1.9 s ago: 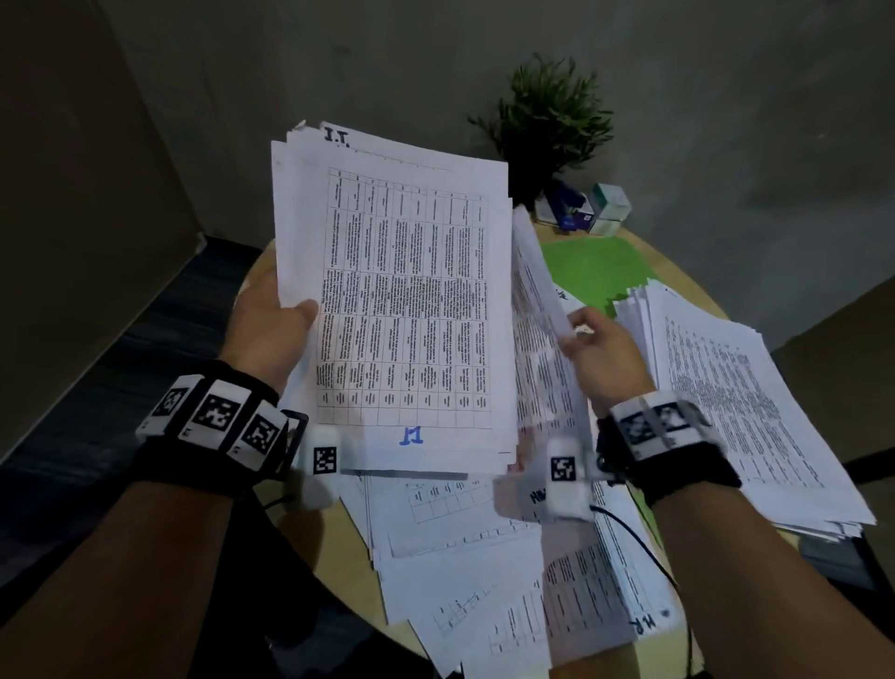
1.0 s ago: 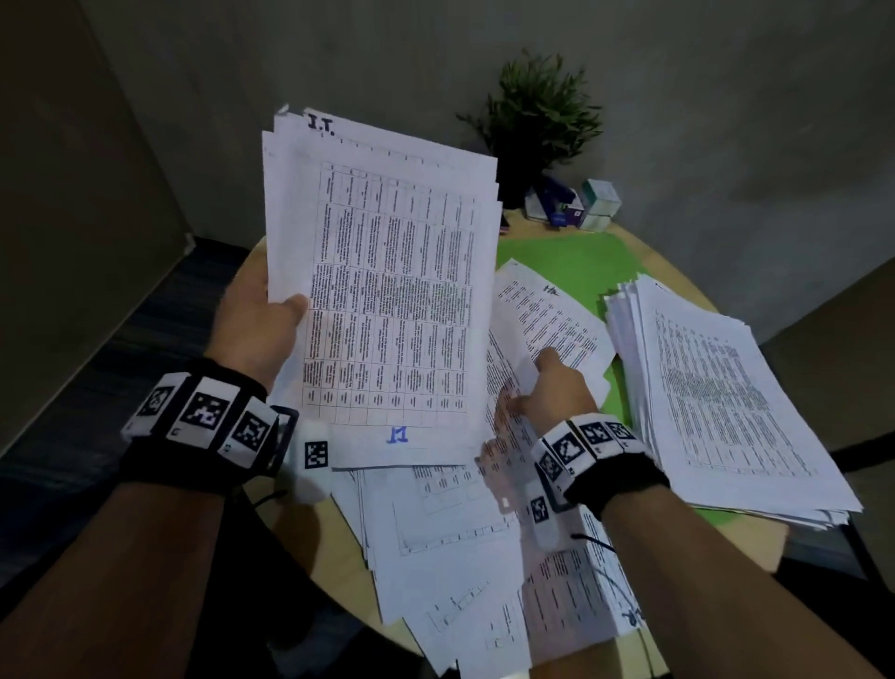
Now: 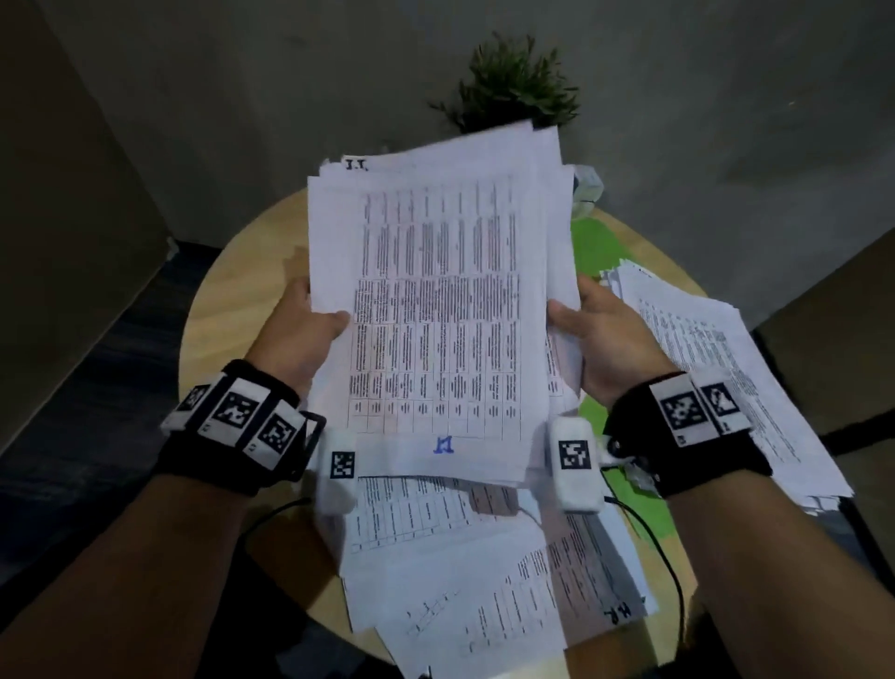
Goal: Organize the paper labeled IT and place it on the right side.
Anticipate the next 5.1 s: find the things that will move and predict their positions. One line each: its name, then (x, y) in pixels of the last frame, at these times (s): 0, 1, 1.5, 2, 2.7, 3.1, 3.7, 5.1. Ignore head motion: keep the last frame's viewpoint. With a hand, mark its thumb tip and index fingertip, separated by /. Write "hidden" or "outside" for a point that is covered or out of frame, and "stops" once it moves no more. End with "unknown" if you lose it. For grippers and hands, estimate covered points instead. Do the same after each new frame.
sheaf of printed papers marked IT: (436, 308) (692, 380) (694, 387) hidden hidden hidden hidden hidden
thick stack of printed papers: (720, 364) hidden hidden (798, 386) outside outside (780, 398) (704, 396)
sheaf of printed papers with black IT label: hidden (574, 408) (574, 408) (574, 408) (574, 408) (574, 408) (574, 408) (414, 415)
left hand: (346, 312)/(334, 281) (650, 352)/(631, 330) (670, 367)/(624, 343) (671, 368)/(645, 348) (730, 299)/(704, 236) (787, 274)/(703, 257) (655, 369)/(635, 349) (366, 351)/(351, 325)
right hand: (544, 305)/(529, 281) (772, 384)/(771, 384) (744, 377)/(752, 405) (752, 396)/(746, 401) outside/(892, 295) (834, 338)/(843, 320) (753, 383)/(750, 391) (487, 391)/(500, 372)

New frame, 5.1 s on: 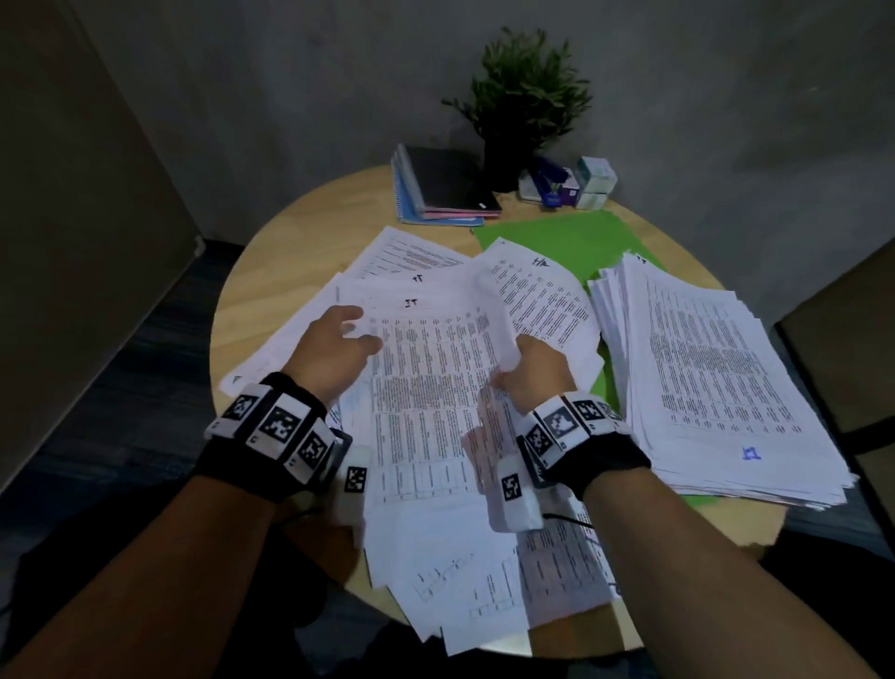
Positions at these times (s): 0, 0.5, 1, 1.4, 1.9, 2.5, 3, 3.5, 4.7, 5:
sheaf of printed papers with black IT label: (427, 392) (445, 324) (383, 317) (315, 307) (357, 313) (368, 302) (349, 297) (392, 292) (374, 297) (393, 290)
left hand: (382, 335)/(368, 312) (369, 317)/(359, 282) (327, 315)/(325, 276) (254, 312)/(254, 266) (291, 315)/(291, 265) (297, 302)/(292, 256) (277, 296)/(278, 247) (315, 302)/(314, 259) (305, 297)/(309, 249) (312, 292)/(313, 243)
right hand: (498, 376)/(511, 358) (525, 328)/(525, 306) (462, 316)/(469, 308) (473, 404)/(523, 373) (549, 310)/(537, 304) (504, 309)/(503, 321) (504, 408)/(507, 396) (514, 285)/(515, 270) (544, 413)/(550, 408) (552, 275)/(549, 256)

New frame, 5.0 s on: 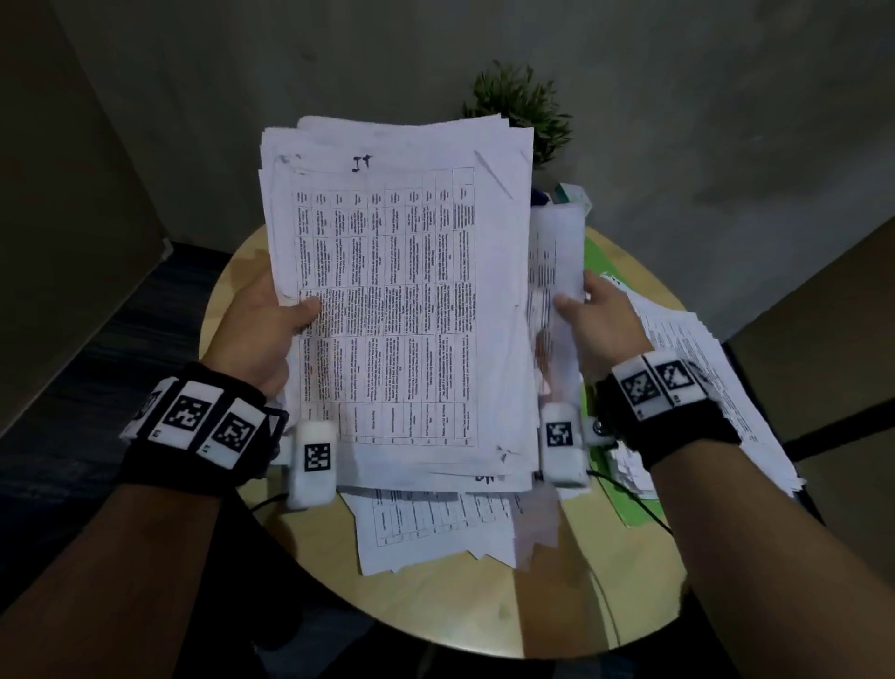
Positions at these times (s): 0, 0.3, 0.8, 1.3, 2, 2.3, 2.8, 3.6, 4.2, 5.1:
sheaf of printed papers with black IT label: (399, 305) (407, 318) (406, 289) (599, 341) (675, 387) (681, 391) (688, 385) stops
sheaf of printed papers with blue I-T label: hidden hidden hidden (397, 408) (397, 408) (397, 408) (424, 435) (441, 367) (371, 319) (402, 308)
left hand: (316, 304)/(321, 257) (320, 311)/(322, 269) (331, 293)/(324, 257) (521, 350)/(527, 302) (669, 373)/(591, 342) (663, 371)/(606, 330) (404, 346)/(383, 318) (384, 346)/(348, 321) (309, 315)/(310, 281) (323, 317)/(331, 281)
right hand: (547, 295)/(542, 277) (515, 252)/(505, 231) (492, 324)/(494, 294) (675, 371)/(676, 352) (721, 398)/(730, 402) (726, 378)/(744, 383) (523, 382)/(538, 368) (509, 350)/(504, 335) (496, 381)/(561, 385) (493, 308)/(478, 293)

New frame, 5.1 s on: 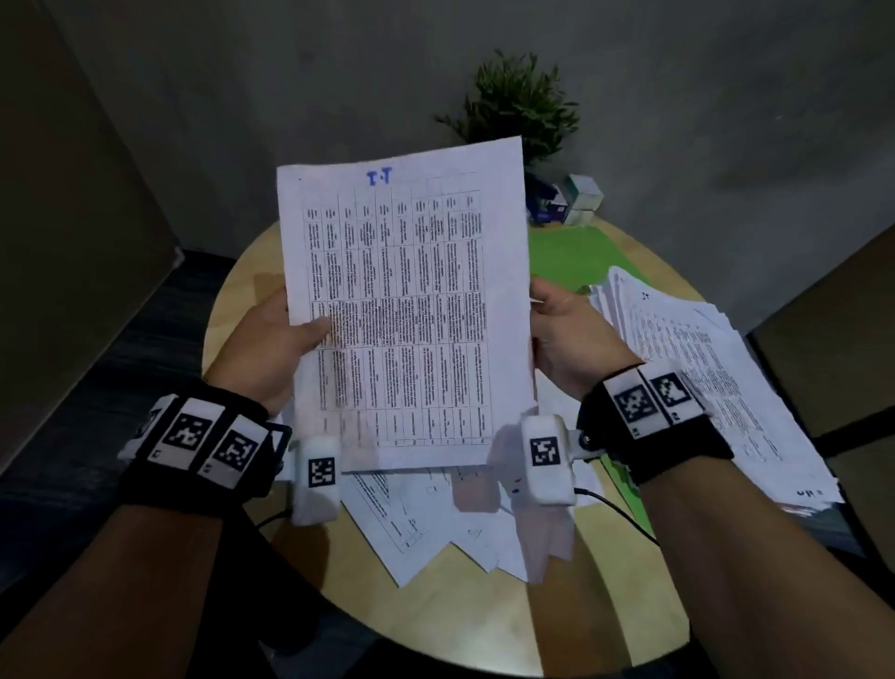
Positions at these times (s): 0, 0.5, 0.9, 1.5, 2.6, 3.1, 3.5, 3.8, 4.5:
sheaf of printed papers with blue I-T label: (406, 311) (351, 312) (392, 306) (353, 313) (344, 304) (362, 315) (405, 316) (408, 313) (701, 352)
left hand: (324, 323)/(331, 286) (270, 324)/(277, 274) (301, 313)/(309, 278) (275, 309)/(275, 269) (263, 307)/(271, 273) (283, 312)/(295, 280) (309, 313)/(314, 282) (324, 309)/(326, 286) (611, 361)/(624, 298)
right hand: (498, 309)/(482, 294) (513, 405)/(553, 371) (518, 314)/(511, 296) (495, 410)/(538, 384) (483, 366)/(522, 364) (521, 394)/(539, 387) (537, 313)/(525, 293) (511, 286)/(490, 278) (772, 381)/(773, 365)

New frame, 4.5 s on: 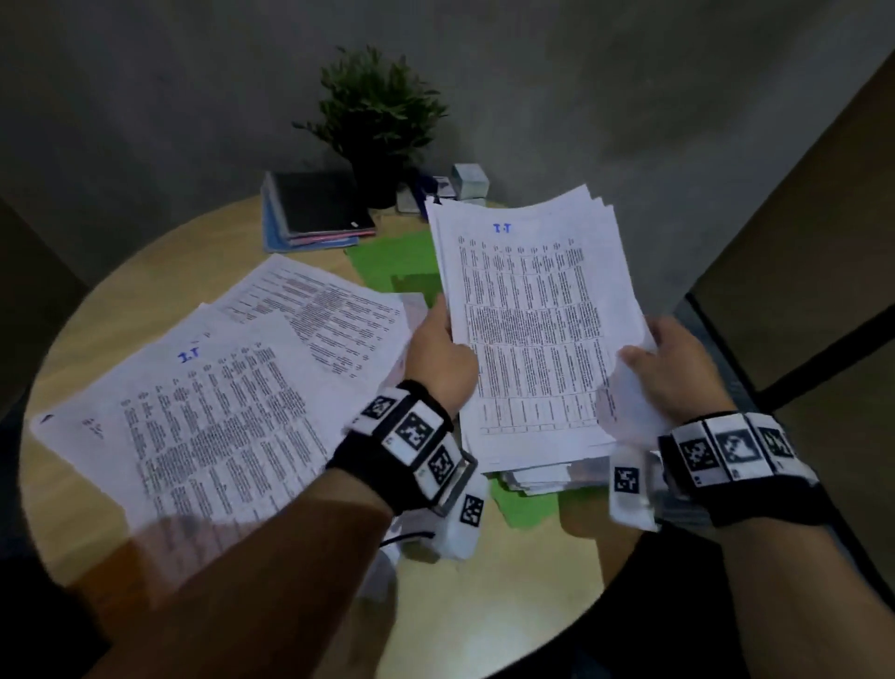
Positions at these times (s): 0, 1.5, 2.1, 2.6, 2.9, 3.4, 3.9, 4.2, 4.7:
sheaf of printed papers with blue I-T label: (538, 330) (481, 367) stops
sheaf of printed papers with blue I.T label: (217, 441) (211, 442) (171, 361) (135, 332) (144, 325) (147, 318) (180, 346) (162, 349) (171, 353)
left hand: (457, 352)/(465, 285) (176, 392)/(172, 367) (128, 369)/(112, 328) (70, 350)/(69, 328) (80, 346)/(90, 318) (92, 343)/(98, 306) (108, 356)/(117, 318) (98, 363)/(109, 318) (108, 359)/(117, 320)
right hand: (627, 349)/(632, 332) (322, 411)/(344, 380) (300, 353)/(303, 336) (343, 323)/(369, 289) (365, 308)/(366, 286) (368, 259)/(360, 263) (310, 328)/(317, 353) (361, 420)/(423, 388) (382, 406)/(447, 381)

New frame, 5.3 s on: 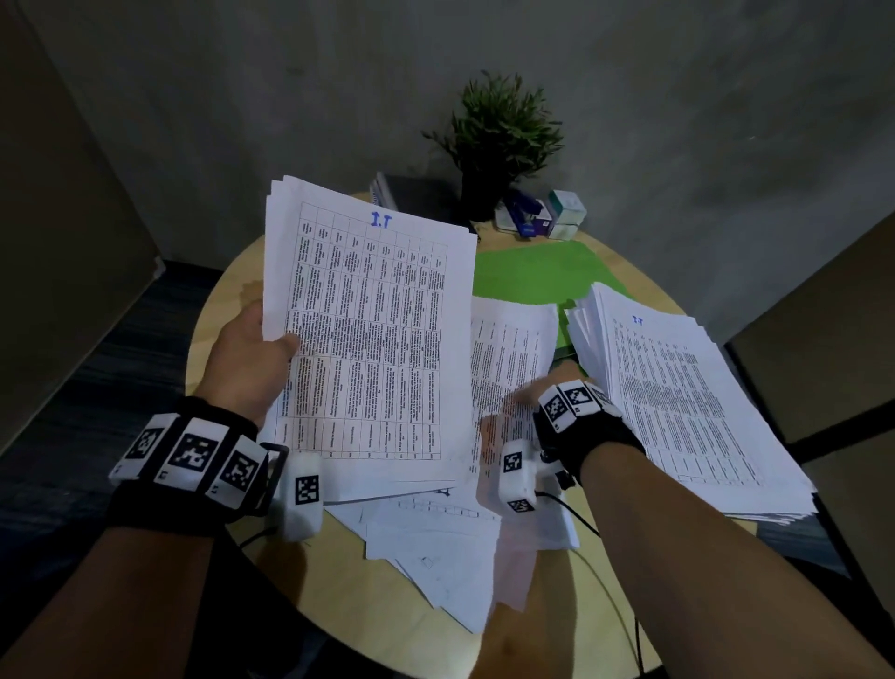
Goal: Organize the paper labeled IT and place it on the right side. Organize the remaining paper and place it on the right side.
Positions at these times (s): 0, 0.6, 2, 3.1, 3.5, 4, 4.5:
sheaf of printed papers with blue I.T label: (371, 340) (384, 335) (682, 404) (699, 409) stops
loose unlabeled printed papers: hidden hidden (470, 417) (462, 446) (444, 459) (460, 456) (454, 446)
left hand: (293, 337)/(302, 302) (300, 331)/(312, 295) (637, 382)/(582, 347) (397, 413)/(369, 383) (379, 438)/(361, 423) (396, 437)/(382, 398) (385, 425)/(369, 392)
right hand: (517, 393)/(550, 380) (548, 335)/(545, 308) (732, 402)/(744, 403) (534, 450)/(558, 443) (514, 463)/(544, 445) (514, 453)/(551, 441) (508, 454)/(542, 431)

